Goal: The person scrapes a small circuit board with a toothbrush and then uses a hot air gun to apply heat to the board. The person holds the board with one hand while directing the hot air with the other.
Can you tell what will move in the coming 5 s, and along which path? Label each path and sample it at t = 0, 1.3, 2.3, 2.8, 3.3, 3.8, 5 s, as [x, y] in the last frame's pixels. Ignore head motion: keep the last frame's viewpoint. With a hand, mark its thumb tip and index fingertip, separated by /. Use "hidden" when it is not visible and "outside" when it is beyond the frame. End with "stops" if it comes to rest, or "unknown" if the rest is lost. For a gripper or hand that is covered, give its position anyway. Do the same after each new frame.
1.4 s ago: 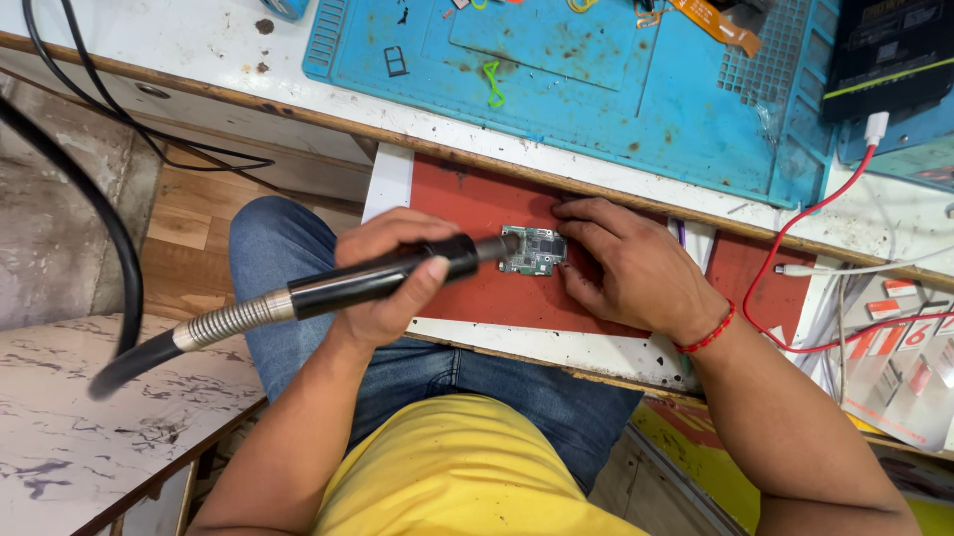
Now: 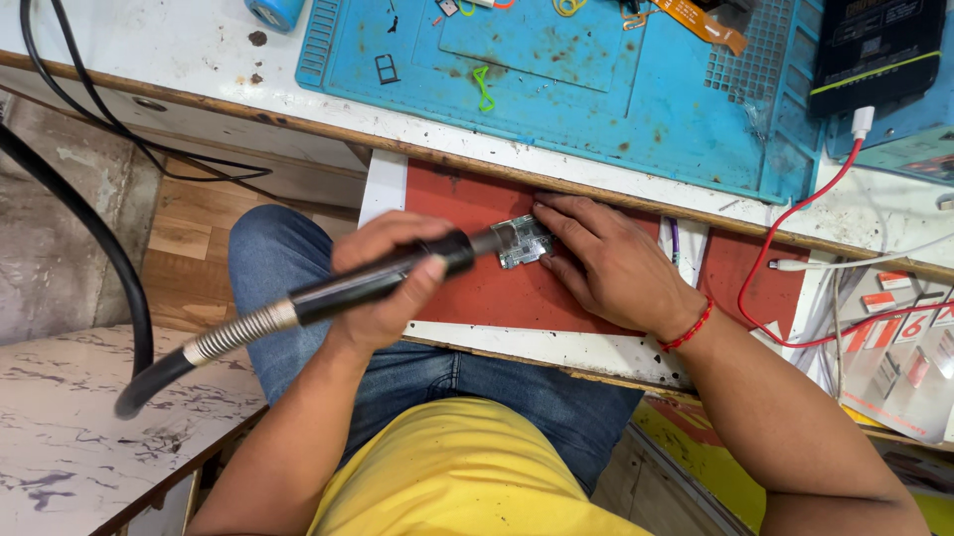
black hot air gun with hose: [380, 277] [390, 287] [373, 284] [361, 272] [361, 271] [355, 274] [371, 301]
small green circuit board: [523, 241] [516, 257] [506, 253] stops
left hand: [443, 266]/[444, 234] [452, 282]/[454, 245] [437, 283]/[444, 252] [419, 257]/[427, 227] [424, 270]/[437, 248] [416, 268]/[423, 235] [431, 307]/[439, 269]
right hand: [536, 261]/[526, 203] [537, 266]/[525, 219] [531, 264]/[539, 216] [534, 267]/[540, 220] [538, 274]/[541, 228] stops

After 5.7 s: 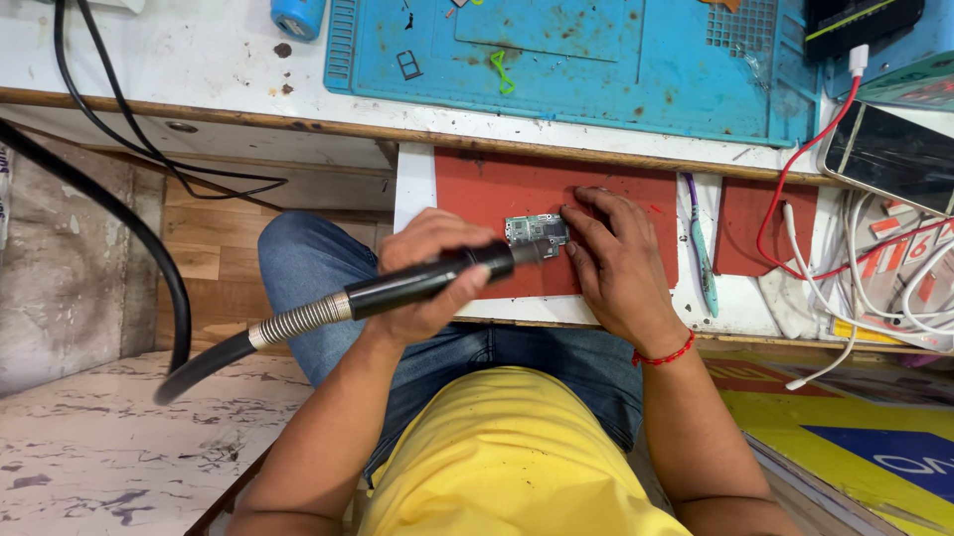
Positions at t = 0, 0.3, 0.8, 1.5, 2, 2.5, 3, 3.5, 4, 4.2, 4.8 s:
black hot air gun with hose: [428, 281] [423, 268] [421, 266] [415, 264] [418, 263] [427, 277] [430, 278] [426, 276] [419, 267] [421, 272] [445, 281]
left hand: [487, 273]/[487, 239] [478, 255]/[473, 223] [482, 253]/[479, 226] [468, 243]/[462, 217] [476, 251]/[477, 223] [484, 279]/[485, 242] [487, 275]/[484, 239] [484, 268]/[478, 236] [470, 253]/[467, 221] [474, 258]/[469, 226] [496, 273]/[496, 239]

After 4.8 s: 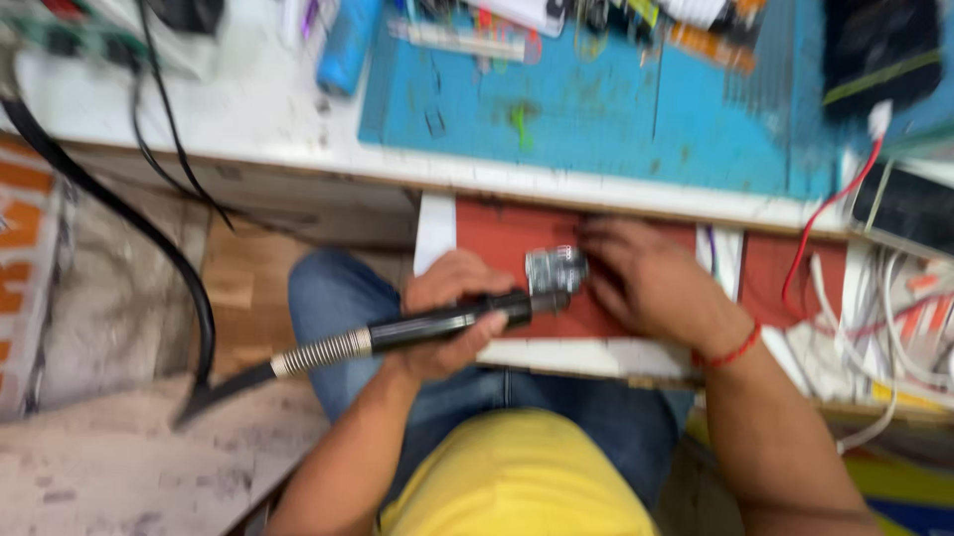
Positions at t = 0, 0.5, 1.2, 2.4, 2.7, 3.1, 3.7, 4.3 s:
black hot air gun with hose: [449, 322] [447, 317] [438, 318] [434, 310] [431, 302] [447, 317] [448, 313] [436, 304]
left hand: [499, 315]/[500, 282] [502, 310]/[502, 277] [489, 302]/[487, 273] [489, 298]/[485, 268] [485, 283]/[479, 254] [500, 303]/[499, 271] [506, 313]/[503, 277] [493, 296]/[488, 265]

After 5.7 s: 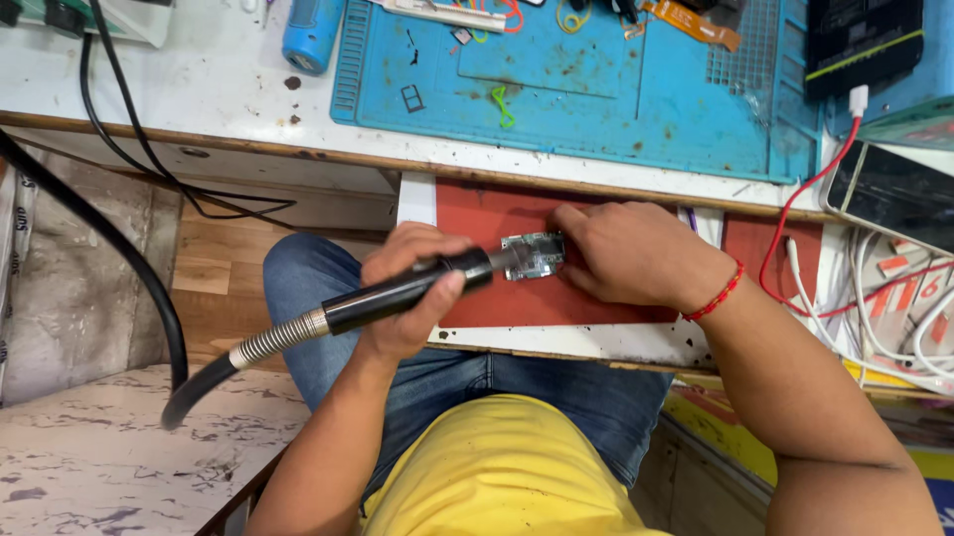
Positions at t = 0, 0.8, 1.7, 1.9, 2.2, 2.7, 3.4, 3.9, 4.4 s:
black hot air gun with hose: [405, 292] [411, 295] [420, 304] [412, 301] [418, 304] [409, 299] [431, 315] [430, 309] [418, 301]
left hand: [460, 276]/[460, 248] [469, 281]/[465, 251] [478, 297]/[471, 262] [476, 293]/[472, 262] [478, 295]/[474, 262] [464, 288]/[460, 256] [489, 304]/[484, 268] [492, 307]/[490, 275] [477, 283]/[474, 254]
right hand: [572, 268]/[575, 233] [566, 265]/[558, 228] [559, 256]/[549, 217] [560, 255]/[550, 220] [562, 254]/[550, 221] [561, 255]/[547, 220] [566, 251]/[553, 211] [569, 255]/[560, 212] [572, 253]/[561, 213]

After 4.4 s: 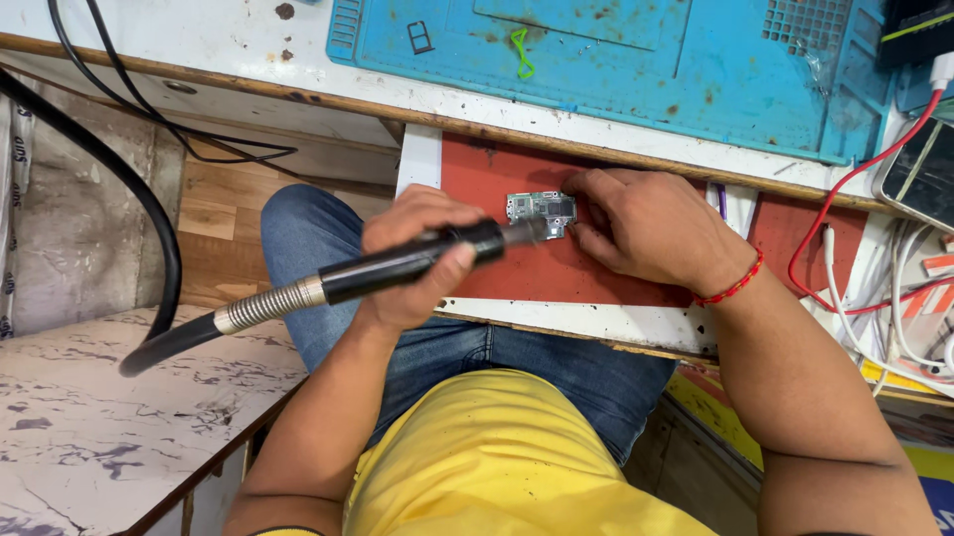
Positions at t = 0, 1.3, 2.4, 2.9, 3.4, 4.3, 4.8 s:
left hand: [473, 249]/[472, 219] [475, 258]/[476, 223] [456, 235]/[456, 209] [469, 253]/[471, 224] [461, 253]/[461, 224] [459, 264]/[464, 232] [462, 255]/[464, 229]
right hand: [580, 226]/[571, 183] [575, 228]/[564, 184] [577, 242]/[558, 184] [577, 246]/[556, 188] [576, 243]/[555, 185] stops

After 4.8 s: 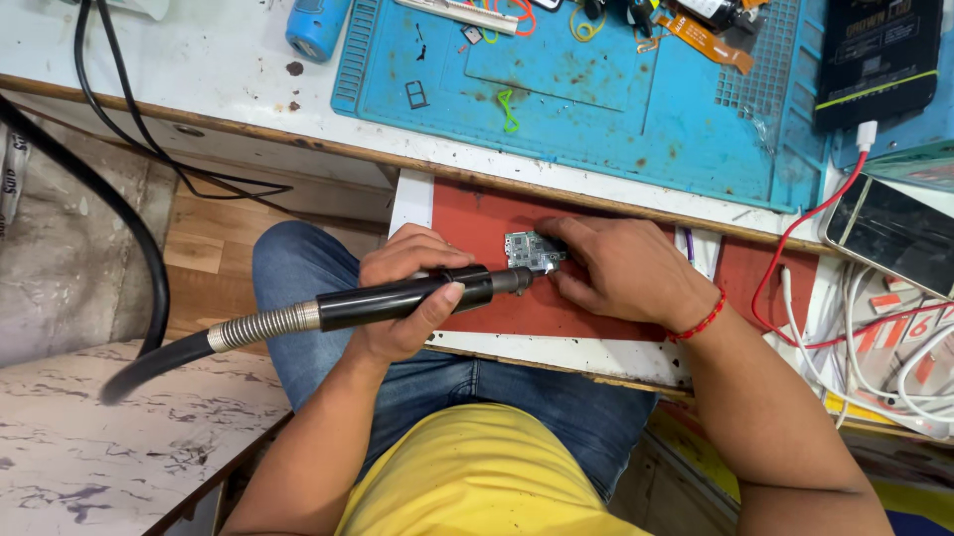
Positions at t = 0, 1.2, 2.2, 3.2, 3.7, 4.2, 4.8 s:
left hand: [460, 291]/[463, 265] [454, 270]/[449, 242] [456, 267]/[454, 238] [462, 275]/[459, 245] [462, 283]/[461, 252] [474, 300]/[475, 266] [460, 277]/[457, 249]

